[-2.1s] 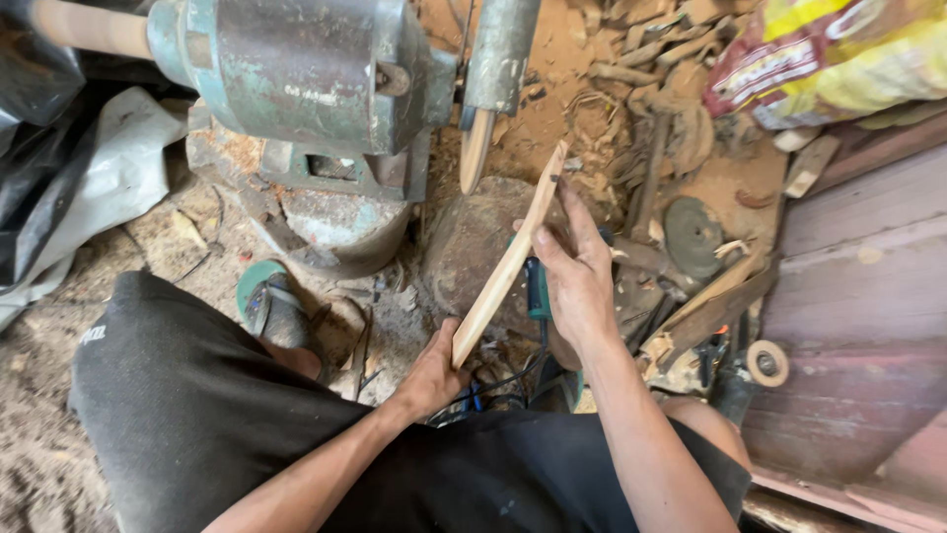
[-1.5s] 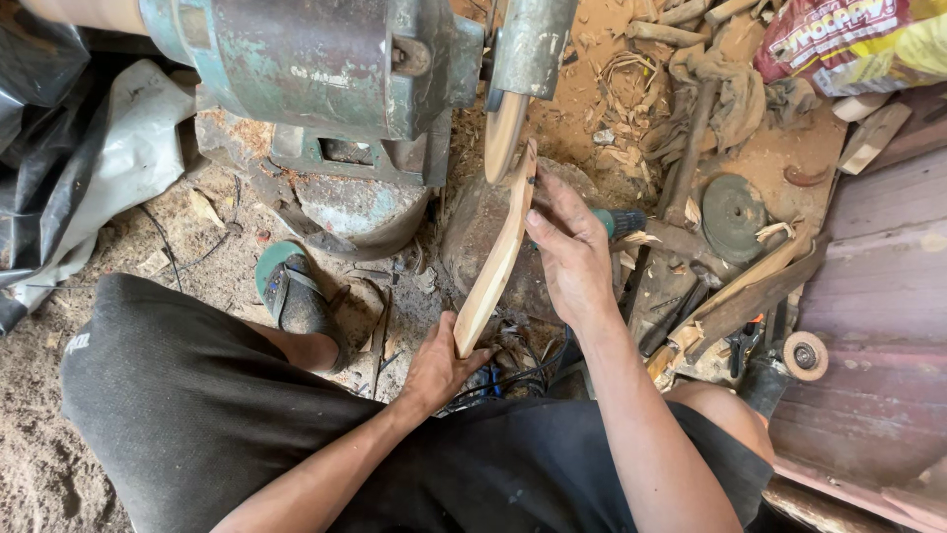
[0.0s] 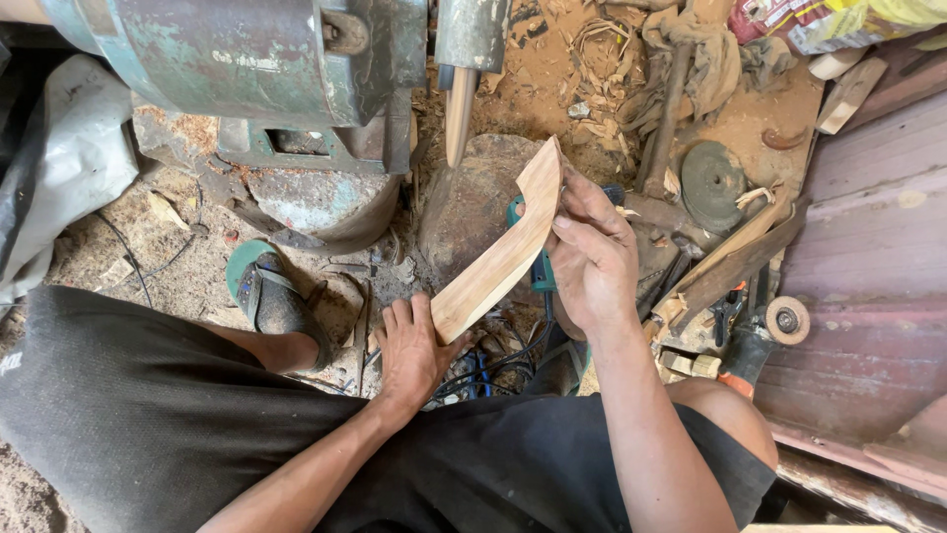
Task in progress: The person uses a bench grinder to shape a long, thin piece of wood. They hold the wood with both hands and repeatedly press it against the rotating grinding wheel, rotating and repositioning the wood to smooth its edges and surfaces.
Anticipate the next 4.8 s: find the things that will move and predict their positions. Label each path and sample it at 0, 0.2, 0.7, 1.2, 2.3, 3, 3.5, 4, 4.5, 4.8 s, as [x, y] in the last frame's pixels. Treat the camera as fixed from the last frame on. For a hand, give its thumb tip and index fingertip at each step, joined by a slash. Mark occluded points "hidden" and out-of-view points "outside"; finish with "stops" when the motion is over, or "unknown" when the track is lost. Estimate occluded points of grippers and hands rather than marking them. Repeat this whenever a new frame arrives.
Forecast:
long curved piece of wood: [493, 274] [492, 274] [466, 270] [453, 260] [457, 247] [457, 256] [459, 253] [469, 249] [466, 269] [457, 270]
left hand: [466, 341]/[425, 298] [463, 342]/[430, 304] [453, 342]/[440, 309] [457, 343]/[439, 297] [463, 339]/[440, 291] [464, 349]/[456, 307] [468, 345]/[461, 307] [458, 339]/[445, 300] [460, 356]/[451, 315] [464, 358]/[459, 316]
right hand: [562, 225]/[562, 172] [553, 226]/[552, 170] [494, 220]/[499, 167] [474, 187]/[476, 142] [472, 173]/[475, 132] [470, 198]/[474, 152] [473, 186]/[475, 141] [494, 175]/[495, 128] [487, 203]/[487, 161] [472, 207]/[470, 156]

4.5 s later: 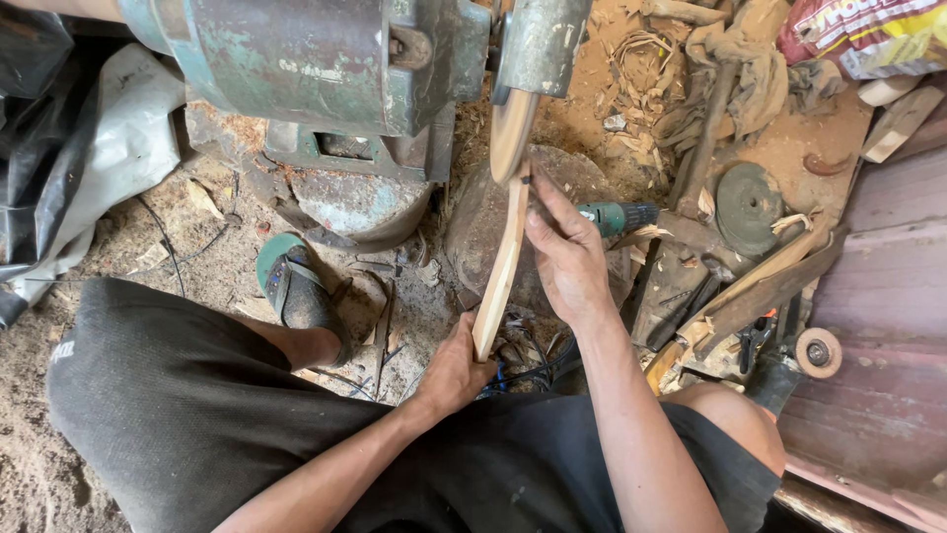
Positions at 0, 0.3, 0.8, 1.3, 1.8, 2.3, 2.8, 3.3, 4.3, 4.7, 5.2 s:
long curved piece of wood: [502, 281] [493, 283] [494, 259] [494, 249] [508, 261] [537, 249] [536, 221] [495, 328] [496, 329] [500, 305] [506, 266]
left hand: [488, 367]/[480, 324] [493, 370]/[489, 327] [495, 348]/[470, 295] [500, 338]/[467, 285] [496, 352]/[479, 316] [528, 323]/[495, 283] [527, 322]/[488, 270] [518, 430]/[490, 380] [522, 425]/[509, 386] [526, 393]/[512, 374] [532, 342]/[519, 314]
right hand: [531, 219]/[533, 176] [515, 222]/[517, 171] [516, 177]/[517, 138] [517, 158]/[520, 122] [543, 179]/[550, 138] [587, 215]/[577, 170] [584, 135]/[583, 103] [526, 216]/[525, 178] [514, 209]/[508, 172] [516, 183]/[509, 149] [524, 136]/[513, 108]

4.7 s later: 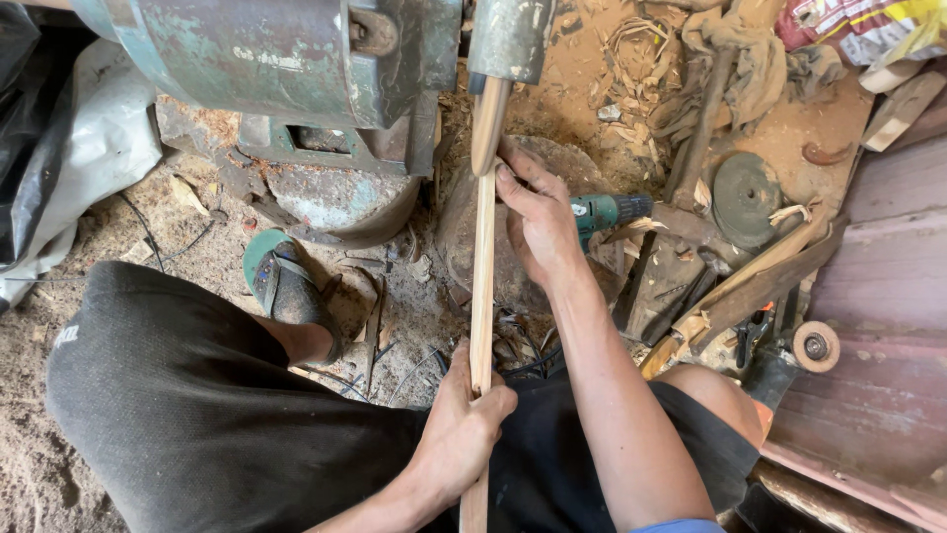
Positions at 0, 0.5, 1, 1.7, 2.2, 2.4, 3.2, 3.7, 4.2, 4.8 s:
long curved piece of wood: [482, 303] [489, 262] [483, 280] [475, 329] [477, 318] [478, 299] [487, 256] [480, 275] [489, 295] [528, 260]
left hand: [509, 396]/[495, 375] [514, 343]/[502, 312] [511, 366]/[501, 347] [507, 428]/[493, 404] [507, 412]/[492, 392] [506, 397]/[498, 372] [516, 338]/[486, 292] [509, 365]/[501, 338] [502, 394]/[450, 348] [515, 386]/[450, 308]
right hand: [499, 174]/[492, 138] [507, 125]/[497, 95] [501, 150]/[494, 116] [491, 198]/[483, 161] [493, 184]/[485, 149] [497, 168]/[487, 134] [507, 130]/[506, 102] [497, 151]/[495, 117] [552, 186]/[541, 146] [599, 206]/[565, 169]

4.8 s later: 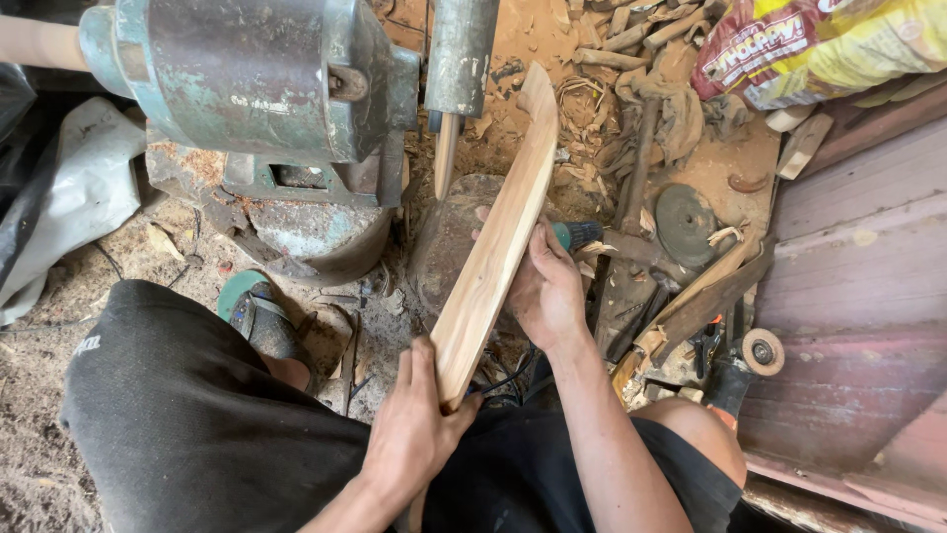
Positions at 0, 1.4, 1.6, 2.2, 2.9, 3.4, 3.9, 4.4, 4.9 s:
long curved piece of wood: [485, 281] [466, 217] [464, 215] [467, 216] [461, 219] [458, 220] [457, 221] [453, 222] [483, 206]
left hand: [479, 398]/[419, 330] [482, 279]/[477, 281] [483, 266]/[478, 280] [484, 252]/[483, 267] [483, 271]/[475, 282] [479, 272]/[472, 280] [479, 277]/[473, 283] [474, 310]/[469, 305] [467, 334]/[422, 293]
right hand: [541, 231]/[513, 203] [492, 131]/[478, 123] [491, 126]/[479, 119] [497, 123]/[483, 117] [484, 138]/[471, 133] [478, 146]/[469, 139] [480, 145]/[465, 144] [469, 175]/[471, 155] [513, 181]/[509, 155]

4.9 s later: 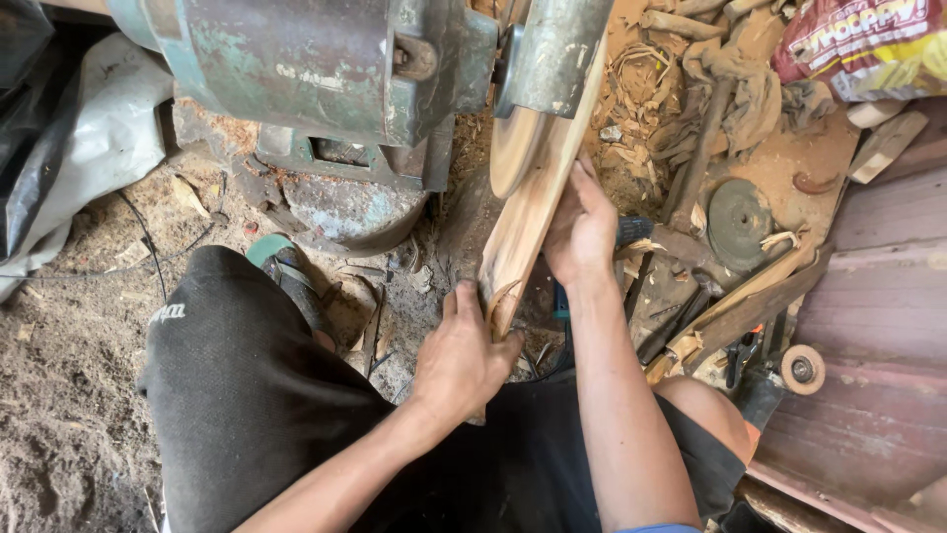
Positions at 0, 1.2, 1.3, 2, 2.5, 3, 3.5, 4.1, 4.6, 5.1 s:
long curved piece of wood: [539, 192] [510, 202] [508, 205] [503, 211] [500, 258] [503, 301] [498, 312] [507, 263] [514, 219] [519, 209]
left hand: [513, 337]/[463, 285] [531, 266]/[526, 273] [532, 272]/[525, 283] [522, 343]/[513, 306] [523, 404]/[514, 365] [528, 466]/[517, 419] [526, 466]/[515, 425] [530, 397]/[524, 365] [535, 344]/[511, 293] [549, 292]/[539, 266]
right hand: [575, 166]/[569, 133] [527, 127]/[516, 116] [525, 133]/[518, 119] [515, 176]/[511, 146] [512, 222]/[509, 190] [513, 269]/[510, 234] [507, 272]/[506, 235] [519, 212]/[521, 175] [528, 169]/[527, 135] [542, 134]/[529, 125]

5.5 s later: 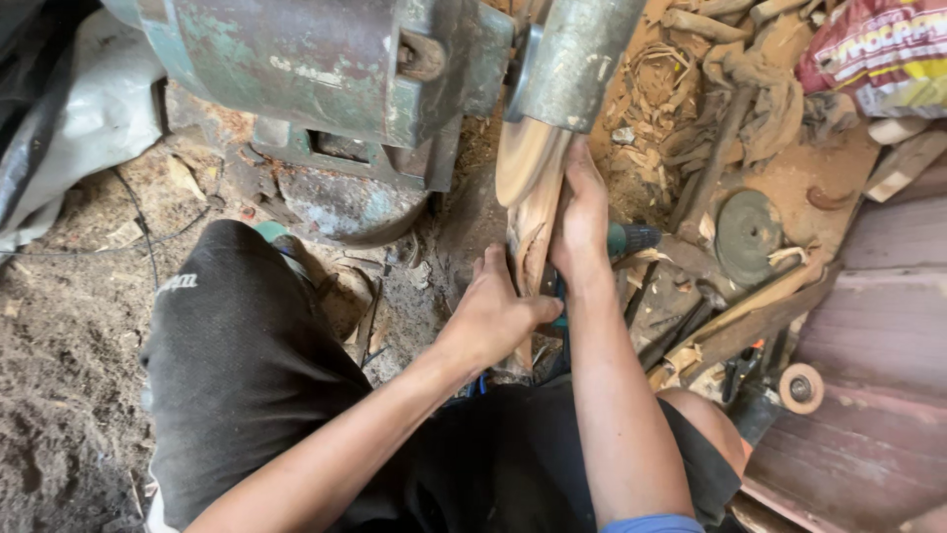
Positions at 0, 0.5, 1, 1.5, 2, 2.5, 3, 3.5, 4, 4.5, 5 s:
long curved piece of wood: [545, 185] [536, 179] [527, 219] [521, 219] [589, 174] [606, 246] [489, 296] [534, 356] [679, 289] [609, 298] [570, 286]
left hand: [558, 303]/[494, 238] [534, 295]/[533, 265] [525, 264]/[528, 253] [517, 273]/[528, 270] [481, 364]/[431, 277] [393, 314]/[392, 270] [416, 176]/[423, 167] [542, 239]/[573, 218] [576, 376]/[562, 295] [508, 361]/[513, 284] [459, 338]/[470, 277]
right hand: [584, 149]/[553, 131] [566, 116]/[543, 117] [568, 121]/[566, 105] [570, 132]/[562, 107] [604, 171]/[599, 143] [654, 260]/[628, 227] [505, 417]/[480, 405] [572, 366]/[589, 306] [726, 310]/[766, 275] [734, 302]/[760, 279] [722, 303]/[735, 272]

